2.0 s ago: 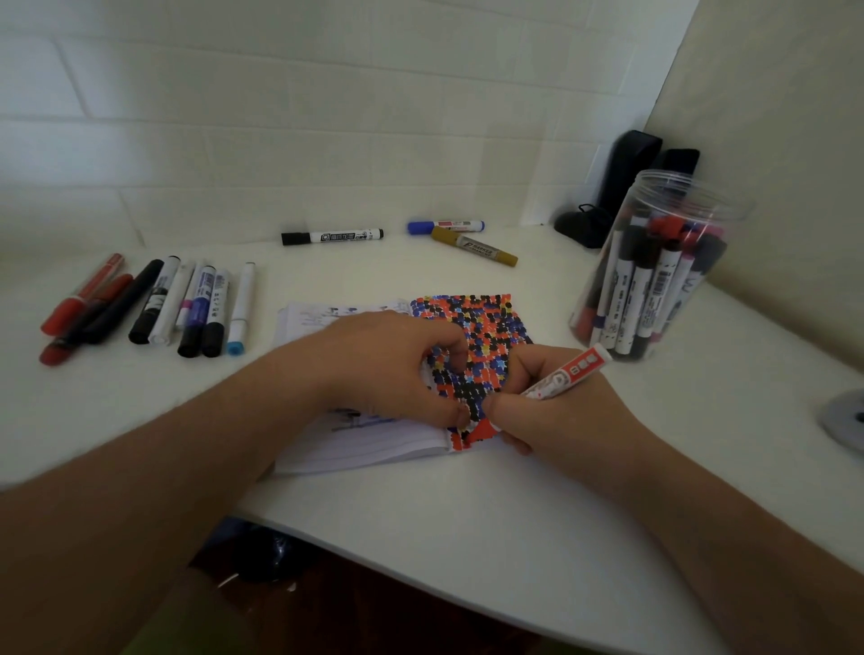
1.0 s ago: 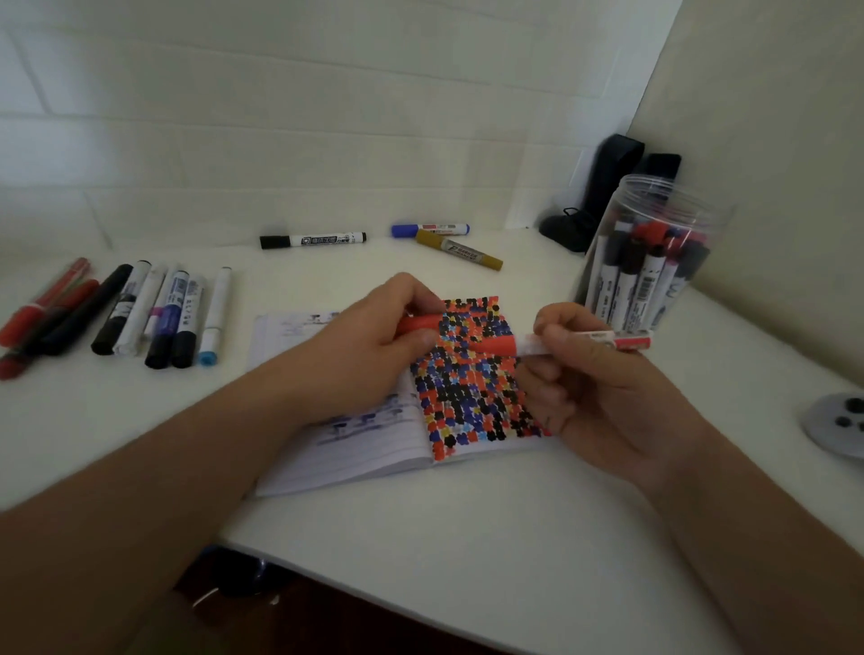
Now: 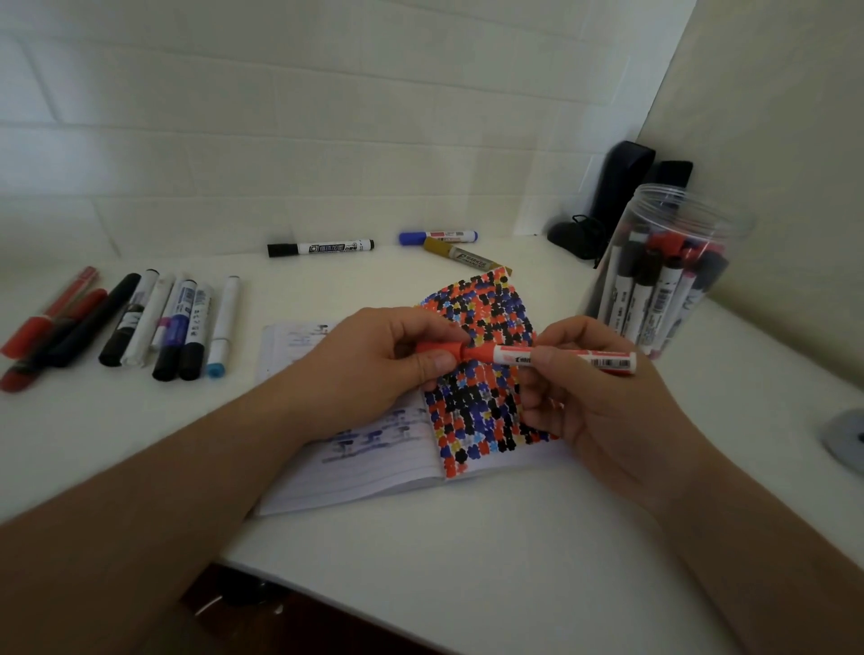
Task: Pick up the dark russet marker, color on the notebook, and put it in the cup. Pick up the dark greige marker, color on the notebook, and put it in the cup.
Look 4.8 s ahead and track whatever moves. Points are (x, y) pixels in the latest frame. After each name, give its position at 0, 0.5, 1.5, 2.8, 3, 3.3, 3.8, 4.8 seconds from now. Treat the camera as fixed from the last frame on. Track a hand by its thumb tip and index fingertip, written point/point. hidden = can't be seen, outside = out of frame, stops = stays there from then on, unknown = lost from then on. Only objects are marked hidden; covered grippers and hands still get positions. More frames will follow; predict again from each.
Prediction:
red-capped white marker: (543, 358) (526, 363) (547, 379) (723, 154) (729, 162) (717, 176) (749, 160) (730, 171)
left hand: (453, 357)/(475, 339) (455, 361)/(468, 342) (458, 332)/(460, 281) (466, 373)/(488, 371) (467, 374)/(489, 372) (468, 373)/(488, 370) (466, 375)/(485, 370) (469, 376)/(488, 377)
right hand: (536, 360)/(534, 356) (537, 343)/(517, 351) (520, 410)/(520, 297) (709, 150)/(724, 63) (740, 131)/(764, 57) (720, 144)/(698, 87) (772, 123)/(810, 58) (734, 154)/(776, 103)

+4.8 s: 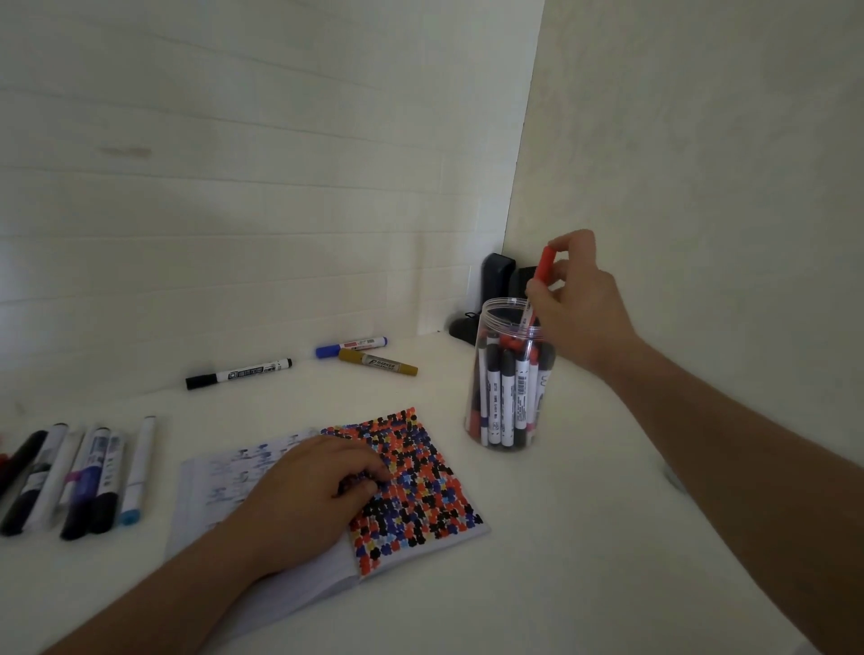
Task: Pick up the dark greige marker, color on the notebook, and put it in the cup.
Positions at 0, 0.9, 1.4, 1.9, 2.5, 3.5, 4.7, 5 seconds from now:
red-capped white marker: (535, 292) (608, 297) (561, 360) (515, 391) (506, 350) (509, 396) stops
gold marker: (378, 362) (378, 362) (378, 362) (378, 362) (378, 362) (378, 362) (385, 334) (394, 388)
clear plastic jar of markers: (510, 375) (531, 380) (499, 400) (494, 386) (496, 386) (509, 394) (521, 379) (521, 379)
left hand: (377, 475)/(395, 472) (530, 448)/(515, 332) (510, 459)/(489, 348) (513, 439)/(478, 338) (528, 403)/(490, 327) (530, 414)/(494, 341) (379, 344)/(371, 343) (385, 398)/(396, 386)
right hand: (534, 281)/(547, 251) (606, 289)/(652, 241) (551, 357)/(600, 316) (509, 394)/(508, 374) (495, 345)/(482, 286) (486, 336)/(529, 365) (401, 439)/(391, 430) (448, 368)/(410, 389)

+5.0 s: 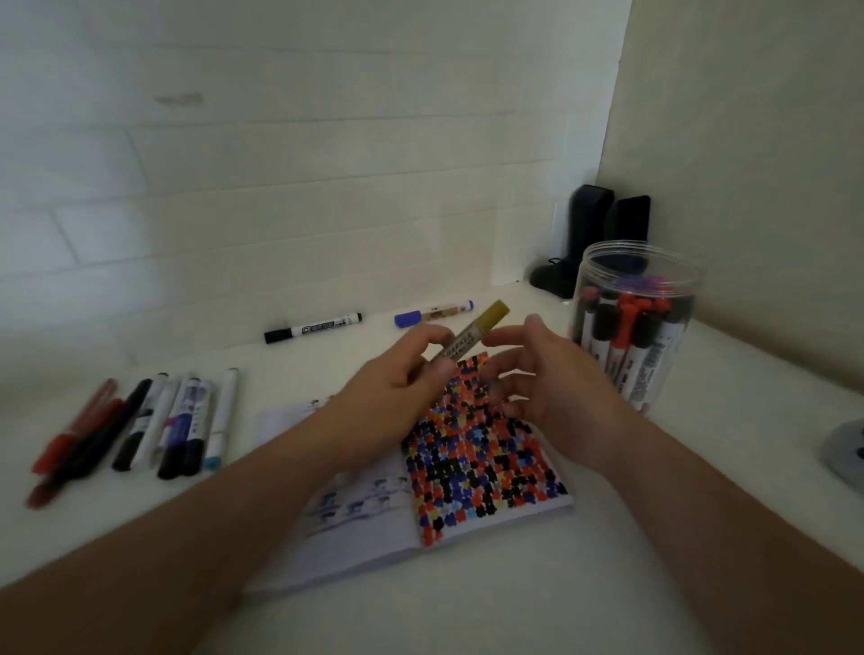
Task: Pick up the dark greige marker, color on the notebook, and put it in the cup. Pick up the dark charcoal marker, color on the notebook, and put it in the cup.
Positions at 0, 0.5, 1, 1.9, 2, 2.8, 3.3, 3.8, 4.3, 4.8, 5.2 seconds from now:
gold marker: (462, 344) (461, 419) (469, 405) (490, 403) (524, 382) (482, 460) (484, 461) (485, 459) (486, 460) (509, 404) (493, 411)
left hand: (452, 356)/(464, 342) (443, 393)/(417, 327) (471, 435)/(453, 409) (461, 418)/(465, 408) (444, 424)/(451, 400) (450, 506)/(457, 459) (451, 505)/(456, 457) (451, 506)/(456, 459) (451, 508)/(457, 462) (423, 423)/(424, 408) (435, 431)/(451, 413)
right hand: (526, 322)/(481, 346) (486, 440)/(460, 410) (443, 411)/(456, 406) (480, 386)/(496, 396) (520, 357)/(522, 365) (453, 485)/(482, 483) (453, 489)/(485, 487) (454, 485)/(485, 482) (456, 491)/(487, 484) (498, 380)/(507, 383) (520, 393)/(488, 400)

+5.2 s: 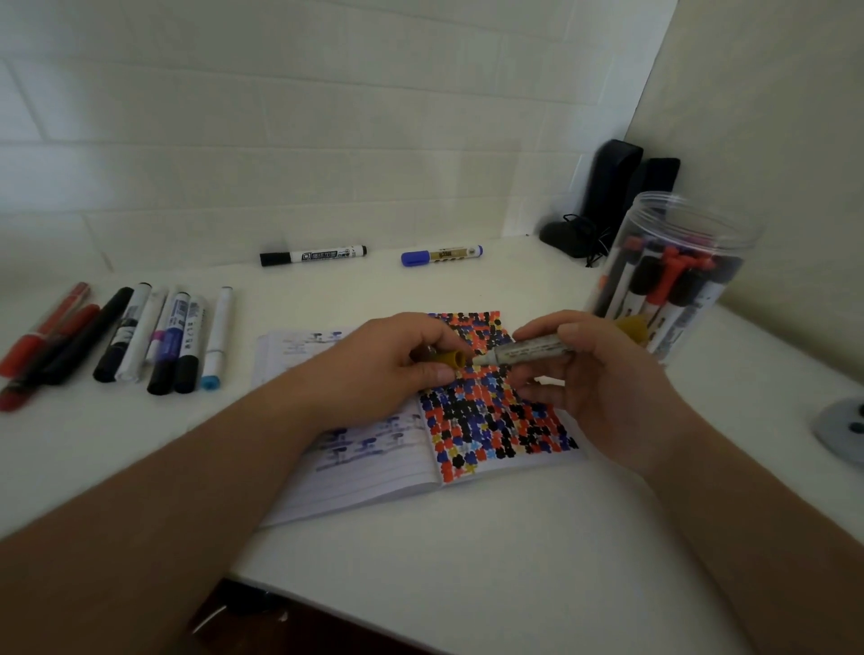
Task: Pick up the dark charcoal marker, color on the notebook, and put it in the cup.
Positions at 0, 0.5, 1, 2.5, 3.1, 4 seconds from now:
gold marker: (560, 344) (520, 341) (509, 330) (767, 145) (724, 174) (701, 209)
left hand: (454, 370)/(476, 353) (454, 357)/(471, 332) (449, 353)/(463, 324) (477, 372)/(487, 351) (479, 373)/(487, 355) (477, 370)/(485, 358)
right hand: (555, 338)/(520, 342) (521, 337)/(508, 333) (507, 328)/(498, 328) (747, 136)/(823, 55) (709, 166)/(775, 106) (699, 153)/(725, 159)

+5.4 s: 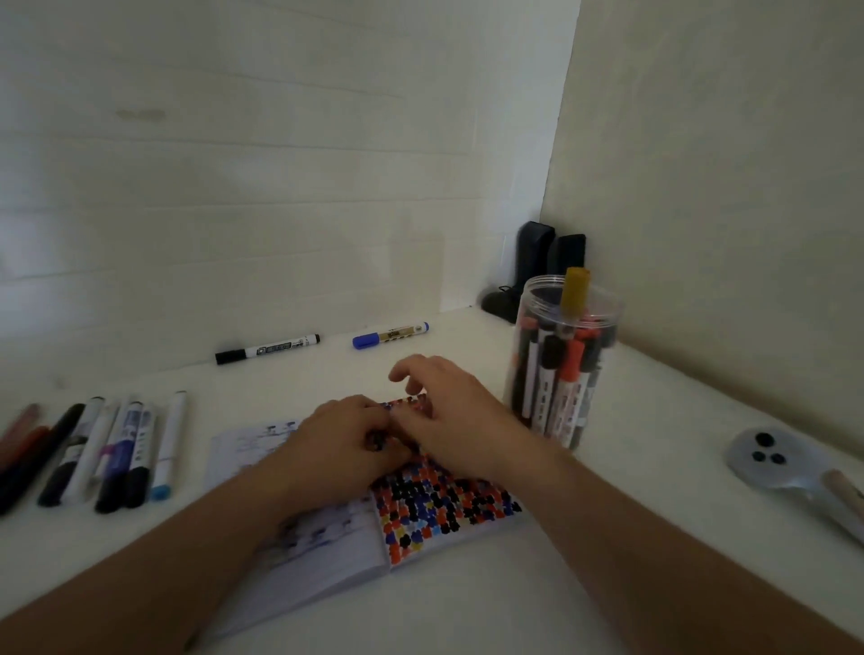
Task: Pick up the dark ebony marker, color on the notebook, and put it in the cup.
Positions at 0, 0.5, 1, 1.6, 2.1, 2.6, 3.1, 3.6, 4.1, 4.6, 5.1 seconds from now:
black-capped white marker: (269, 348) (271, 346) (407, 378) (411, 441) (418, 427) (480, 478) (473, 484) (473, 484) (473, 484) (475, 482) (456, 393)
left hand: (414, 445)/(415, 439) (269, 361)/(263, 346) (391, 385)/(399, 381) (403, 438)/(427, 408) (418, 472)/(408, 405) (411, 521)/(414, 478) (420, 528)/(425, 481) (419, 529)/(426, 480) (420, 527)/(424, 480) (419, 527)/(428, 474) (392, 452)/(378, 400)
right hand: (391, 406)/(386, 378) (410, 395)/(405, 394) (418, 373)/(425, 307) (412, 442)/(416, 437) (404, 406)/(411, 419) (445, 497)/(467, 496) (441, 495)/(471, 502) (441, 497)/(469, 504) (441, 498)/(469, 503) (437, 503)/(473, 505) (451, 383)/(444, 387)

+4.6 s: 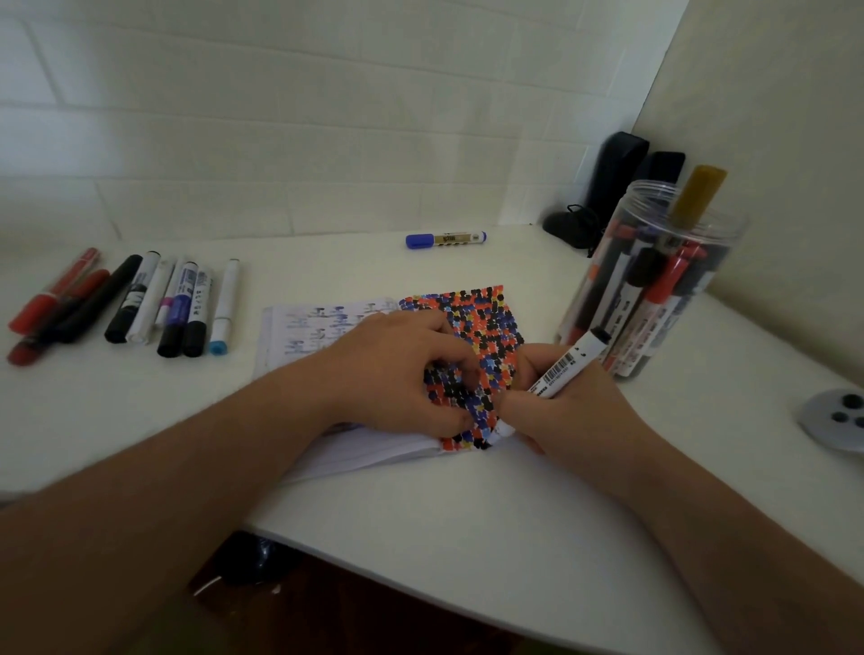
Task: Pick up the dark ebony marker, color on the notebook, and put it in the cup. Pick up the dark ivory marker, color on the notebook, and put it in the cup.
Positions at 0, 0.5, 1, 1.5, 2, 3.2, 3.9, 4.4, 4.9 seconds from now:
red-capped white marker: (652, 303) (652, 303) (652, 303) (652, 303) (652, 303) (652, 303) (669, 363) (679, 357) (679, 345)
gold marker: (687, 213) (687, 213) (687, 213) (687, 213) (687, 213) (687, 213) (643, 374) (650, 368) (720, 248)
black-capped white marker: (551, 381) (559, 281) (518, 325) (503, 319) (498, 315) outside outside outside (709, 171)
clear plastic jar of markers: (644, 281) (644, 281) (644, 281) (644, 281) (644, 281) (644, 281) (660, 338) (658, 330) (675, 315)
left hand: (471, 420)/(481, 375) (447, 347)/(439, 293) (449, 359)/(444, 298) (448, 362)/(453, 296) (438, 358)/(455, 276) (640, 319)/(599, 223) (644, 387)/(663, 254) (650, 393)/(661, 248) (708, 353)/(690, 223)
right hand: (491, 402)/(529, 409) (534, 277)/(528, 279) (508, 310)/(512, 320) (490, 306)/(488, 317) (485, 308)/(478, 321) outside outside (819, 206)/outside (727, 170)/(711, 116)

